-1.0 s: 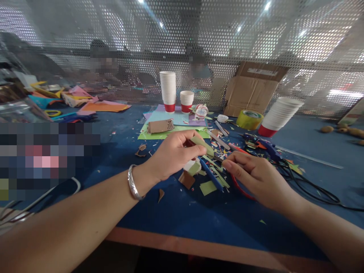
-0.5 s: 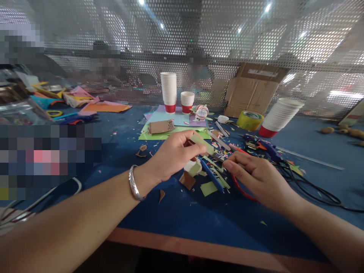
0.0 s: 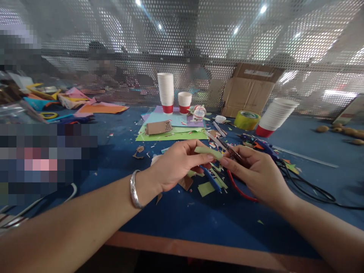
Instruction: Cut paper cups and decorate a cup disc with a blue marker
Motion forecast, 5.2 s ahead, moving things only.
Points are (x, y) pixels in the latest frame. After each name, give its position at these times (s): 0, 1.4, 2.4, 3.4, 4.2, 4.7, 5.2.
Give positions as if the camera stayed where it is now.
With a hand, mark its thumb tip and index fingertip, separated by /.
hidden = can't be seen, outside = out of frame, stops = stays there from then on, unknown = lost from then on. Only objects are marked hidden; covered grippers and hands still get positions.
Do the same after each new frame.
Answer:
light green paper strip: (208, 152) (203, 144) (201, 147) (206, 145) (205, 145) (203, 142) (199, 144)
dark red thread snips: (233, 154) (224, 165) (224, 167) (230, 156) (229, 154) (229, 150) (221, 189)
left hand: (217, 156)/(212, 156) (208, 147)/(202, 152) (202, 152)/(199, 157) (210, 150)/(214, 149) (214, 151)/(217, 151) (211, 148)/(210, 150) (205, 151)/(203, 154)
right hand: (219, 159)/(223, 161) (222, 168)/(222, 161) (219, 172)/(226, 178) (225, 160)/(228, 164) (227, 159)/(229, 166) (229, 156)/(233, 165) (215, 194)/(221, 192)

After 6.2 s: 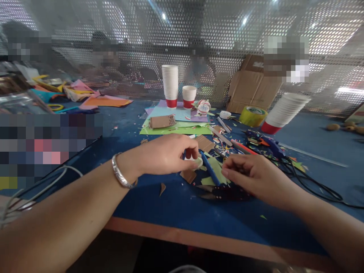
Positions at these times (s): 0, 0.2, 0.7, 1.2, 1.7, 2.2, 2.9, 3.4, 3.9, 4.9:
light green paper strip: (197, 162) (196, 163) (197, 166) (191, 159) (195, 156) (193, 131) (200, 130) (205, 128) (209, 126) (206, 124)
light green paper strip: (216, 170) (215, 178) stops
small brown cardboard square: (188, 176) (188, 176) (192, 176) (196, 170) (195, 164) (202, 142) (211, 139) (211, 139) (212, 139) (208, 136)
blue hot glue gun: (271, 144) (271, 144) (271, 144) (271, 144) (271, 144) (273, 138) (326, 90) (360, 92) hidden (261, 143)
left hand: (201, 167)/(197, 162) (193, 180)/(189, 167) (195, 179)/(188, 169) (193, 171)/(192, 167) (193, 162)/(192, 164) (200, 142)/(196, 142) (206, 140)/(207, 139) (206, 137)/(204, 139) (208, 141)/(205, 137) (208, 135)/(208, 136)
right hand: (222, 171)/(228, 180) (219, 179)/(225, 187) (221, 177)/(226, 184) (251, 140)/(256, 144) (268, 144)/(275, 146) (270, 134)/(269, 134) (324, 100)/(319, 107) (361, 90)/(351, 100) (335, 106)/(321, 117) (249, 156)/(249, 157)

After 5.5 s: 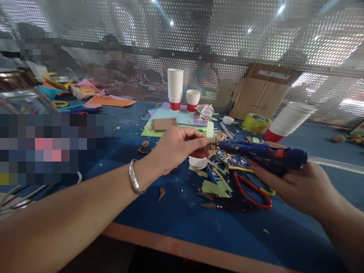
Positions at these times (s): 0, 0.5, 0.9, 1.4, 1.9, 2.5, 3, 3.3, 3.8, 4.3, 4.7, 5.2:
light green paper strip: (210, 130) (209, 129) (208, 128) (203, 126) (200, 120) (206, 124) (205, 125) (205, 125) (206, 126) (207, 126) (208, 128) (218, 144)
light green paper strip: (214, 187) (214, 187) (214, 187) (214, 187) (214, 187) (214, 187) (214, 187) (214, 187) (213, 194) (210, 193) (223, 181) (231, 171)
small brown cardboard square: (212, 143) (212, 142) (211, 140) (209, 138) (207, 130) (214, 137) (213, 138) (213, 138) (213, 139) (214, 139) (214, 141) (219, 159)
blue hot glue gun: (268, 155) (268, 156) (268, 156) (268, 155) (274, 138) (274, 150) (272, 153) stops
left hand: (212, 141)/(212, 142) (212, 140)/(211, 142) (211, 139)/(209, 142) (209, 136)/(203, 137) (205, 130)/(199, 132) (208, 135)/(204, 137) (207, 136)/(204, 138) (207, 137)/(203, 138) (207, 138)/(203, 139) (208, 139)/(204, 140) (208, 140)/(204, 142) (218, 156)/(213, 157)
right hand: (255, 163)/(251, 160) (258, 163)/(255, 167) (254, 164)/(254, 166) (258, 162)/(255, 166) (254, 152)/(263, 162) (267, 147)/(283, 160) (234, 191)/(220, 187) (233, 191)/(215, 190) (229, 198)/(211, 196) (219, 198)/(210, 199) (232, 184)/(222, 180) (247, 182)/(235, 176)

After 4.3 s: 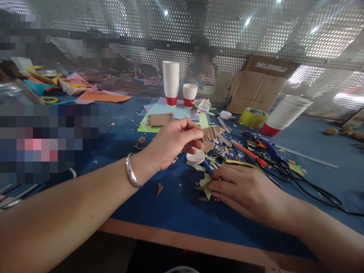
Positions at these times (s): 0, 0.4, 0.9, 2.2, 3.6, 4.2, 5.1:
light green paper strip: (203, 121) (204, 123) (215, 138) (214, 136) (224, 140) (224, 142) (216, 136)
light green paper strip: (208, 187) (220, 175) (228, 164) (218, 161) (222, 166) (223, 167) (224, 163)
small brown cardboard square: (211, 133) (211, 136) (216, 153) (217, 152) (225, 154) (225, 155) (223, 151)
left hand: (205, 133)/(201, 134) (205, 134)/(201, 136) (215, 150)/(209, 151) (215, 148)/(209, 150) (223, 152)/(216, 152) (224, 154)/(217, 155) (228, 150)/(216, 155)
right hand: (216, 191)/(208, 193) (228, 177)/(218, 173) (243, 174)/(231, 170) (233, 173)/(219, 164) (225, 159)/(228, 156) (226, 160)/(229, 165) (226, 160)/(227, 160)

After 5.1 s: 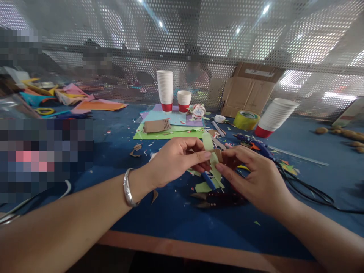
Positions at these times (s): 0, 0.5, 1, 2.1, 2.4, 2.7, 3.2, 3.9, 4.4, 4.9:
light green paper strip: (208, 142) (206, 142) (204, 146) (197, 152) (196, 158) (199, 160) (200, 158) (210, 150) (215, 145) (206, 157)
light green paper strip: (216, 168) (215, 168) (213, 173) (214, 163) (223, 167) (225, 168) (220, 166) (232, 158) (239, 155) (226, 161)
small brown cardboard square: (215, 155) (213, 156) (210, 158) (208, 159) (210, 167) (211, 166) (205, 165) (218, 153) (224, 150) (213, 160)
white paper cup disc: hidden hidden hidden hidden hidden hidden hidden (189, 163) (192, 145) (206, 158)
left hand: (219, 155)/(209, 160) (218, 158)/(212, 158) (221, 162)/(212, 162) (214, 165)/(211, 160) (215, 169)/(212, 165) (205, 172)/(215, 148) (209, 165)/(213, 137) (195, 176)/(192, 157) (184, 150)/(203, 138) (211, 175)/(215, 130)
right hand: (218, 165)/(220, 164) (218, 165)/(223, 173) (219, 163)/(219, 168) (219, 166)/(219, 166) (216, 172)/(218, 163) (218, 173)/(218, 164) (213, 172)/(211, 155) (218, 162)/(218, 148) (223, 158)/(225, 144) (216, 167)/(212, 152)

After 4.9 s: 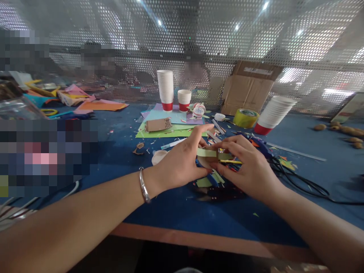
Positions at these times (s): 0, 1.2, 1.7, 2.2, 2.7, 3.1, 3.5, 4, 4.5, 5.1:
light green paper strip: (206, 153) (202, 151) (202, 150) (192, 138) (173, 121) (173, 123) (176, 125) (177, 127) (189, 145) (190, 148)
light green paper strip: (226, 156) (218, 155) (220, 155) (210, 141) (189, 122) (189, 124) (192, 125) (192, 128) hidden hidden
small brown cardboard square: (213, 156) (209, 154) (208, 153) (196, 142) (178, 122) (178, 125) (180, 127) (182, 129) hidden hidden
white paper cup disc: (207, 154) (210, 152) (209, 150) (197, 137) (178, 119) (177, 121) (180, 123) (181, 123) hidden hidden
white paper cup disc: (160, 157) (160, 157) (160, 157) (160, 157) (160, 157) (159, 168) (186, 161) (189, 158) (203, 144) (203, 147)
left hand: (211, 170)/(215, 127) (216, 168)/(214, 133) (215, 167)/(213, 135) (207, 152)/(200, 124) (185, 130)/(179, 112) (184, 133)/(179, 116) (187, 134)/(182, 118) (188, 137)/(184, 120) (203, 160)/(205, 138) (206, 162)/(205, 140)
right hand: (216, 162)/(212, 148) (223, 154)/(219, 145) (224, 151)/(222, 144) (230, 148)/(229, 141) (179, 171)/(176, 167) (169, 171)/(171, 174) (196, 154)/(197, 157) (190, 164)/(188, 151) (204, 153)/(203, 136) (204, 157)/(201, 139)

